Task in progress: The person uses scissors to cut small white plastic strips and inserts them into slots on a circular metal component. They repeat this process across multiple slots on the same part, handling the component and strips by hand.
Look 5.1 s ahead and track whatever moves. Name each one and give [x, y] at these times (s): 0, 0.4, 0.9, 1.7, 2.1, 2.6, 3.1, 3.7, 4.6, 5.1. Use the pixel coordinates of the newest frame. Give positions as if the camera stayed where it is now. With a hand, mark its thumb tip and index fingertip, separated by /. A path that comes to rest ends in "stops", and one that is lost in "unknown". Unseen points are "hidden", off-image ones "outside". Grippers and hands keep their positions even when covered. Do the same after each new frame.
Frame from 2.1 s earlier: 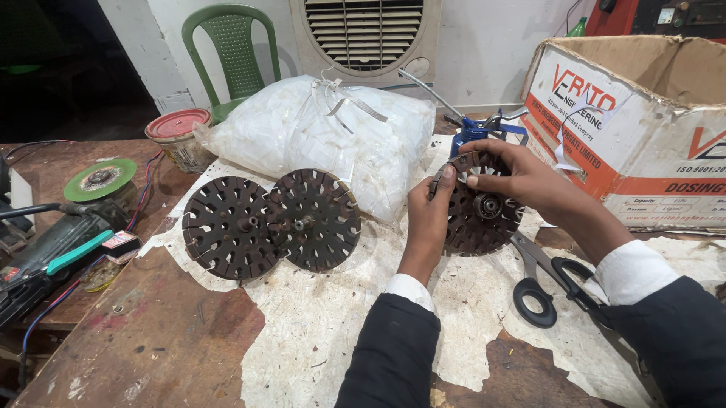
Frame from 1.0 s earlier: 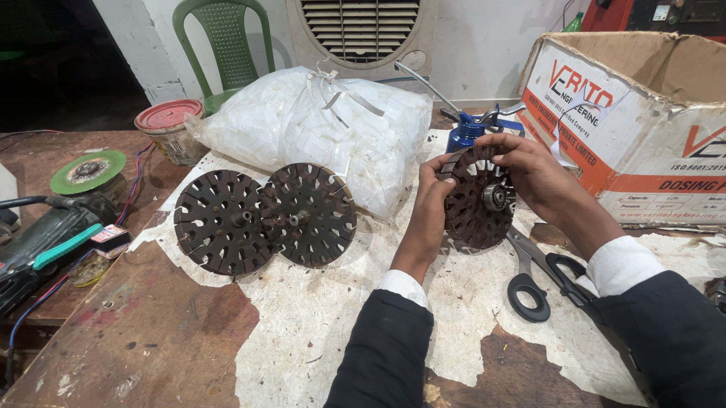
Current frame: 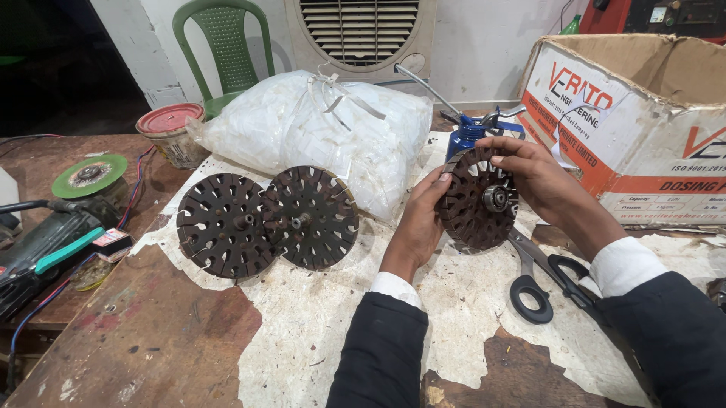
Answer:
left hand: [445, 174]/[461, 162] [445, 175]/[453, 160] [449, 174]/[455, 161] [448, 173]/[463, 181] [446, 172]/[466, 175] [448, 174]/[465, 181] [448, 175]/[456, 183] [447, 175]/[453, 173] [450, 173]/[461, 172] [451, 172]/[469, 176]
right hand: [495, 161]/[477, 149] [488, 165]/[472, 151] [484, 172]/[467, 153] [490, 170]/[470, 152] [485, 173]/[470, 151] [474, 180]/[468, 153] [478, 179]/[465, 153] [498, 177]/[476, 154] [502, 190]/[483, 171] [501, 168]/[484, 173]

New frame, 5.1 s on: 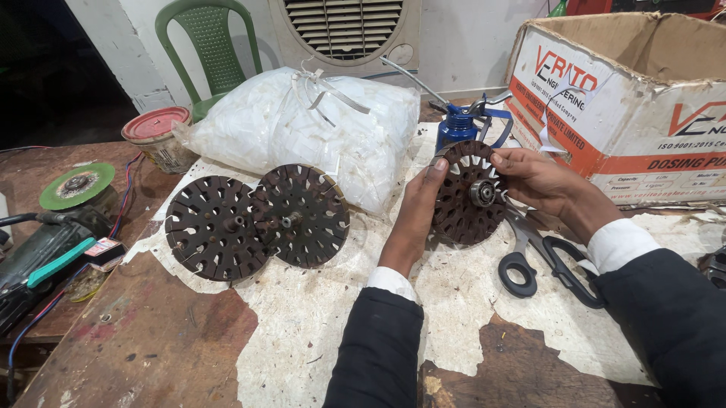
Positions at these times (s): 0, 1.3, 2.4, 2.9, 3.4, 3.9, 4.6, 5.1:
left hand: [440, 162]/[459, 164] [441, 161]/[455, 164] [433, 158]/[446, 160] [435, 158]/[452, 161] [442, 163]/[454, 169] [447, 164]/[453, 166] [454, 168]/[455, 164] [469, 178]/[458, 145]
right hand: [491, 155]/[474, 161] [490, 140]/[471, 149] [492, 138]/[476, 145] [491, 138]/[473, 150] [488, 137]/[473, 158] [490, 135]/[470, 159] [486, 131]/[473, 149] [626, 37]/[644, 38]

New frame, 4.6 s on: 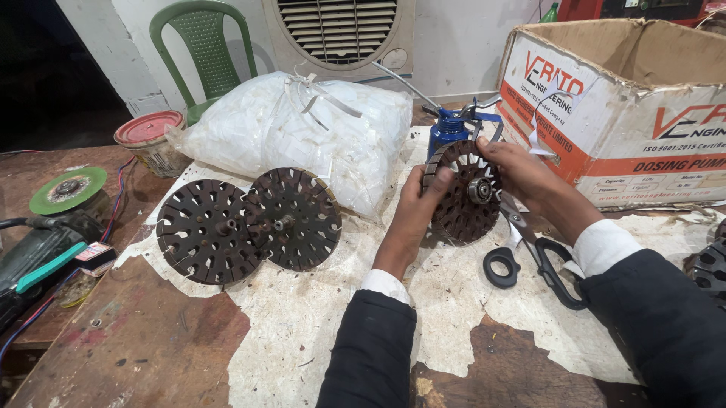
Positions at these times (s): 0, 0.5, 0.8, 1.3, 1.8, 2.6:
small white plastic strip: hidden hidden hidden hidden [551, 92] [440, 159]
left hand: [447, 174]/[448, 169] [462, 183]/[451, 150] [456, 184]/[450, 155] [455, 185]/[451, 157] [451, 184]/[443, 152] [431, 167]/[434, 167]
right hand: [479, 137]/[466, 154] [614, 46]/[632, 48] [606, 93]/[599, 84] [583, 103]/[583, 91] [575, 66]/[568, 62] [447, 161]/[444, 151]

